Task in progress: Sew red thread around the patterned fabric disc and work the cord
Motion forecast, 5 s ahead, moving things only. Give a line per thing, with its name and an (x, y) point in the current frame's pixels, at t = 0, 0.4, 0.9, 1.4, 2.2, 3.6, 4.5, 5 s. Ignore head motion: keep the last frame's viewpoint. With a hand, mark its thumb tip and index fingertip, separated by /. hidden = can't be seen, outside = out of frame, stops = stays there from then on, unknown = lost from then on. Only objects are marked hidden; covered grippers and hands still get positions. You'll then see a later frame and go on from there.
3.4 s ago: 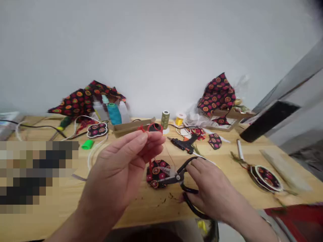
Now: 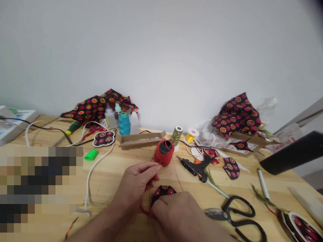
red cord: (143, 206) (143, 218) (143, 212) (146, 205) (147, 203) (146, 211) stops
left hand: (161, 166)/(162, 168) (173, 186)/(174, 196) (164, 174)/(161, 180) (165, 170)/(164, 177) (163, 168)/(166, 172) (169, 175)/(172, 176) stops
right hand: (160, 218)/(157, 220) (172, 172)/(171, 178) (175, 184)/(175, 190) (170, 182)/(171, 185) (163, 210)/(164, 212) (175, 175)/(175, 173) (174, 174)/(173, 172) (174, 175)/(172, 174)

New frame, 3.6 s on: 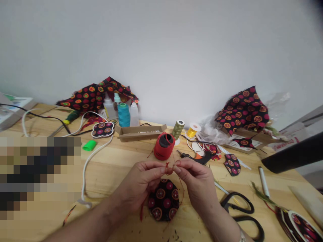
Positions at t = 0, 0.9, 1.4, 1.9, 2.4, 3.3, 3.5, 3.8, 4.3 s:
right hand: (174, 169)/(175, 167) (173, 168)/(173, 166) (173, 169)/(172, 168) (174, 169)/(173, 168) (174, 168)/(173, 169) (177, 169)/(174, 165) (187, 160)/(183, 163) (178, 162)/(170, 154) (171, 169)/(168, 169)

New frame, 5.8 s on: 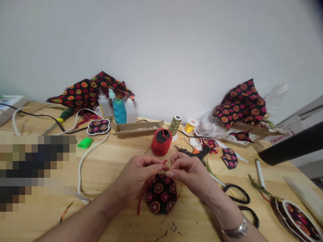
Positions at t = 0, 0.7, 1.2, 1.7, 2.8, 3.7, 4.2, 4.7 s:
red cord: (141, 196) (142, 196) (142, 196) (141, 196) (141, 197) (140, 204) (139, 209) (139, 207)
left hand: (166, 166)/(167, 168) (165, 164)/(167, 166) (166, 166)/(168, 168) (166, 165)/(168, 168) (166, 165)/(168, 168) (166, 168)/(170, 169) (166, 169)/(173, 168) (166, 168)/(171, 171)
right hand: (166, 174)/(170, 177) (168, 169)/(171, 174) (168, 170)/(171, 175) (169, 167)/(171, 173) (167, 168)/(170, 173) (166, 170)/(164, 164) (169, 168)/(165, 171) (174, 165)/(169, 169)

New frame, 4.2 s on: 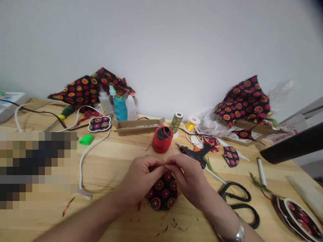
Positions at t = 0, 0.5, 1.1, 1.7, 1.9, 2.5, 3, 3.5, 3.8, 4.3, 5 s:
red cord: (139, 204) (140, 203) (142, 193) (145, 187) (145, 186) (143, 187) (143, 186) (140, 195) (141, 196) (142, 190) (144, 187)
left hand: (166, 166)/(174, 165) (167, 165)/(172, 168) (164, 156)/(166, 161) (160, 153)/(164, 155) (161, 152)/(164, 156) (161, 153)/(164, 157) (160, 155)/(163, 157) (164, 158)/(168, 159) (163, 157)/(167, 158) (163, 157)/(166, 157) (161, 154)/(164, 155)
right hand: (170, 165)/(165, 168) (174, 162)/(169, 165) (170, 187)/(172, 194) (165, 216)/(168, 227) (168, 215)/(173, 230) (187, 210)/(188, 228) (173, 160)/(176, 161) (165, 169)/(162, 158) (167, 161)/(167, 167) (169, 159)/(168, 165) (171, 160)/(170, 165)

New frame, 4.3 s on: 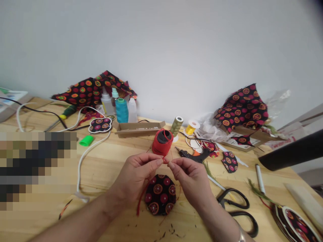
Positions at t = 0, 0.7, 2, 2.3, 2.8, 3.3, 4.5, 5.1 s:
red cord: (141, 194) (143, 191) (143, 190) (142, 198) (160, 162) (172, 165) (142, 198) (141, 193)
left hand: (163, 161)/(165, 161) (161, 157)/(164, 159) (159, 158)/(162, 159) (159, 159)/(162, 163) (159, 164)/(164, 163) (170, 175)/(175, 178) (165, 162)/(165, 164) (158, 153)/(157, 164)
right hand: (169, 163)/(168, 169) (171, 164)/(170, 169) (164, 179)/(158, 189) (164, 181)/(163, 196) (164, 181)/(166, 196) (178, 161)/(173, 164) (174, 162)/(171, 169) (169, 176)/(167, 190)

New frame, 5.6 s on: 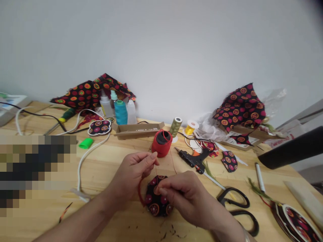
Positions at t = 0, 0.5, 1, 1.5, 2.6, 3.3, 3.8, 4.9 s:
red cord: (140, 188) (163, 167) (179, 169) (181, 200) (158, 182) (174, 215) (144, 205) (143, 190)
left hand: (156, 154)/(157, 166) (164, 164)/(167, 182) (173, 183)/(171, 206) (146, 145)/(148, 166) (145, 144)/(150, 143) (166, 171)/(175, 162) (163, 178)/(163, 185) (153, 153)/(156, 157)
right hand: (163, 190)/(155, 207) (169, 166)/(166, 161) (191, 152)/(189, 154) (181, 174)/(182, 178) (153, 155)/(153, 158) (174, 175)/(171, 181) (157, 171)/(151, 164) (162, 142)/(158, 141)

